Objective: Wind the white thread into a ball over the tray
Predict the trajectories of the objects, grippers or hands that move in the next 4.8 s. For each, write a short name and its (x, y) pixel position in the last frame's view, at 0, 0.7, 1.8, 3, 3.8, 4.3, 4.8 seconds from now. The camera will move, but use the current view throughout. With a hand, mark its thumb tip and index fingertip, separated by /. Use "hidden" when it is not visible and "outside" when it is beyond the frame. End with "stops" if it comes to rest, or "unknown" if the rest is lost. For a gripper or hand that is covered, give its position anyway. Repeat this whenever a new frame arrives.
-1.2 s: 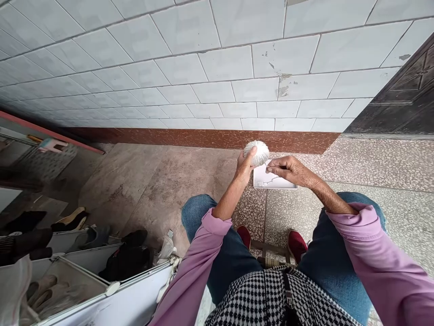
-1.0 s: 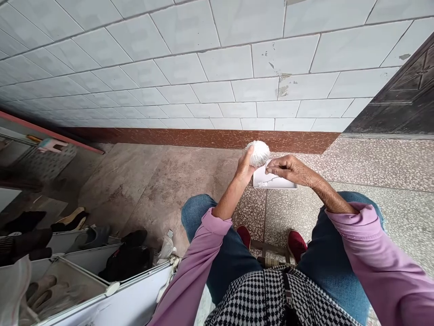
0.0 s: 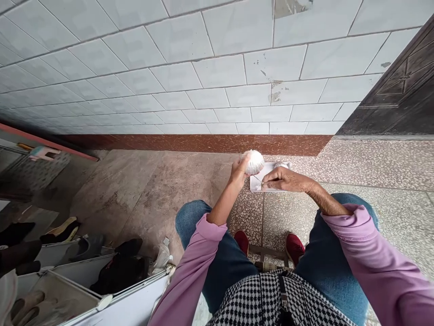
large white thread ball: (254, 163) (244, 158) (273, 180) (267, 169) (274, 174) (274, 170) (267, 162)
left hand: (249, 152)/(251, 154) (236, 144)/(246, 149) (275, 176)/(275, 170) (268, 168)/(268, 161) (275, 179)/(277, 164) (276, 174)/(274, 162) (267, 162)/(265, 154)
right hand: (262, 189)/(266, 196) (266, 199)/(271, 205) (272, 164)/(276, 170) (274, 159)/(272, 163) (268, 149)/(270, 153) (263, 153)/(268, 157) (262, 157)/(269, 165)

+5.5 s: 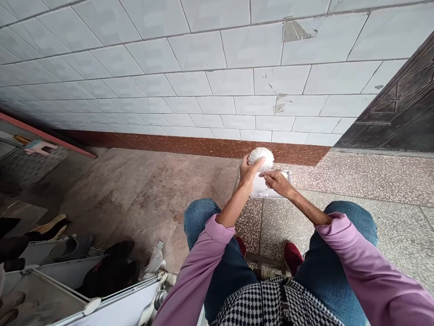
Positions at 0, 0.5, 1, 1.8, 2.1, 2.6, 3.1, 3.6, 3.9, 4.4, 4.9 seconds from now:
large white thread ball: (261, 160) (271, 172) (272, 174) (274, 172) (271, 164) (272, 165) (273, 167) (265, 161) (258, 160) (269, 173) (279, 176)
left hand: (265, 158)/(256, 154) (276, 170)/(272, 163) (278, 175)/(271, 164) (275, 173)/(273, 161) (268, 161)/(268, 158) (275, 166)/(271, 160) (277, 169)/(270, 158) (270, 163)/(260, 153) (266, 163)/(252, 152) (274, 173)/(269, 164) (280, 180)/(280, 166)
right hand: (263, 177)/(265, 183) (282, 164)/(290, 173) (278, 161)/(285, 168) (275, 165)/(279, 169) (275, 163)/(272, 162) (275, 164)/(275, 164) (276, 164)/(276, 165) (268, 172)/(271, 178) (263, 180)/(262, 186) (281, 162)/(284, 170) (283, 158)/(286, 165)

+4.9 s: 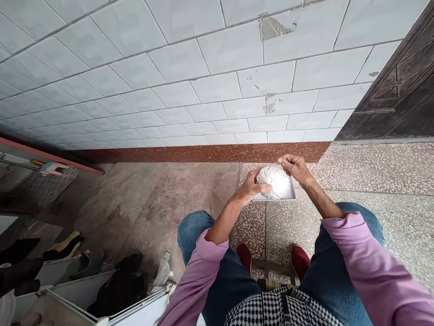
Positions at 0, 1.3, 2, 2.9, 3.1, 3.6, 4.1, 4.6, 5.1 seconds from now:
large white thread ball: (273, 181) (267, 180) (272, 183) (249, 167) (253, 170) (264, 182) (268, 183) (256, 172) (252, 167)
left hand: (272, 187)/(273, 170) (268, 181)/(268, 169) (272, 184)/(272, 179) (254, 169)/(246, 159) (260, 175)/(249, 161) (267, 186)/(267, 172) (270, 189)/(273, 178) (250, 170)/(261, 164) (247, 165)/(253, 161)
right hand: (276, 161)/(281, 168) (270, 167)/(279, 173) (274, 163)/(285, 169) (254, 187)/(256, 194) (259, 179)/(264, 185) (263, 168)/(277, 170) (266, 168)/(277, 169) (262, 164)/(271, 170) (262, 171)/(264, 173)

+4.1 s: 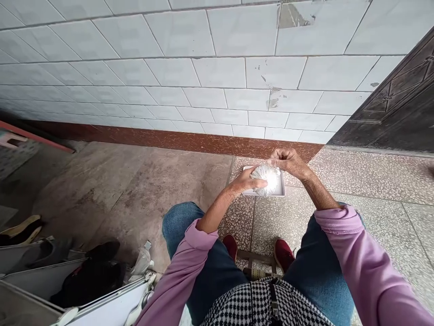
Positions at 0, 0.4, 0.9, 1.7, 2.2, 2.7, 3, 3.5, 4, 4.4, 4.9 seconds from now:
large white thread ball: (265, 178) (255, 165) (251, 160) (259, 168) (264, 172) (262, 173) (260, 167) (251, 162) (258, 165) (264, 169) (252, 163)
left hand: (267, 183)/(269, 174) (250, 163)/(259, 158) (247, 158)/(251, 155) unknown
right hand: (266, 162)/(275, 165) (261, 159)/(268, 165) (259, 165)/(261, 168) (271, 161)/(282, 169) (271, 156)/(283, 165) (270, 158)/(283, 165) (265, 161)/(273, 169) (257, 178)/(260, 185) (274, 160)/(286, 167) (267, 161)/(273, 168) (260, 172)/(261, 175)

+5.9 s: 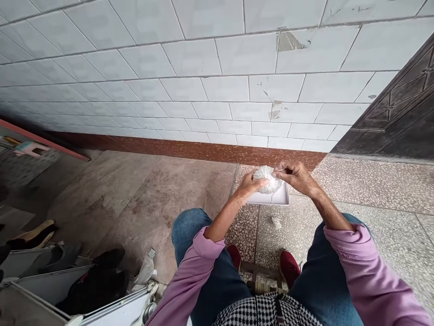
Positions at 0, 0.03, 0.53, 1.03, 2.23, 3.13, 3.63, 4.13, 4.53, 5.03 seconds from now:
large white thread ball: (267, 179) (268, 180) (269, 177) (258, 172) (267, 183) (249, 169) (262, 180) (270, 184) (267, 178) (253, 168)
left hand: (269, 180)/(266, 170) (269, 180)/(267, 171) (266, 181)/(269, 177) (261, 176)/(261, 164) (267, 184)/(266, 174) (255, 170)/(245, 161) (264, 181)/(264, 170) (272, 185)/(272, 178) (264, 179)/(266, 171) (260, 175)/(247, 158)
right hand: (270, 171)/(277, 176) (270, 171)/(276, 176) (278, 165)/(283, 171) (260, 179)/(266, 188) (271, 172)/(279, 177) (255, 190)/(255, 196) (266, 168)/(276, 173) (274, 165)/(283, 171) (270, 164)/(277, 170) (258, 188)/(260, 194)

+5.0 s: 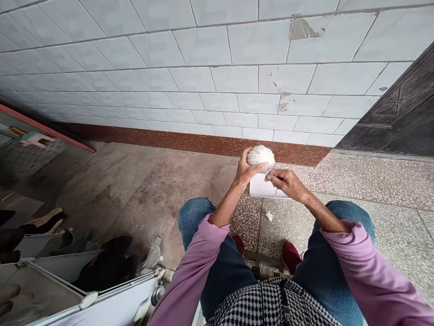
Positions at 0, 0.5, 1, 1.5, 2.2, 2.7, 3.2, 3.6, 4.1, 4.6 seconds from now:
large white thread ball: (261, 158) (273, 173) (274, 173) (270, 162) (268, 172) (272, 170) (276, 174) (271, 172) (260, 160) (268, 171)
left hand: (268, 165)/(255, 149) (274, 170)/(272, 163) (276, 174)/(271, 164) (266, 163)/(270, 156) (270, 175)/(267, 159) (272, 168)/(272, 164) (274, 171)/(273, 164) (272, 170)/(270, 163) (262, 160)/(257, 154) (273, 175)/(266, 160)
right hand: (266, 177)/(267, 184) (280, 164)/(287, 170) (287, 161)/(297, 165) (276, 164)/(279, 173) (278, 166)/(289, 170) (281, 159)/(290, 166) (277, 160)/(285, 167) (280, 156)/(287, 162) (262, 178)/(264, 184) (277, 166)/(288, 173)

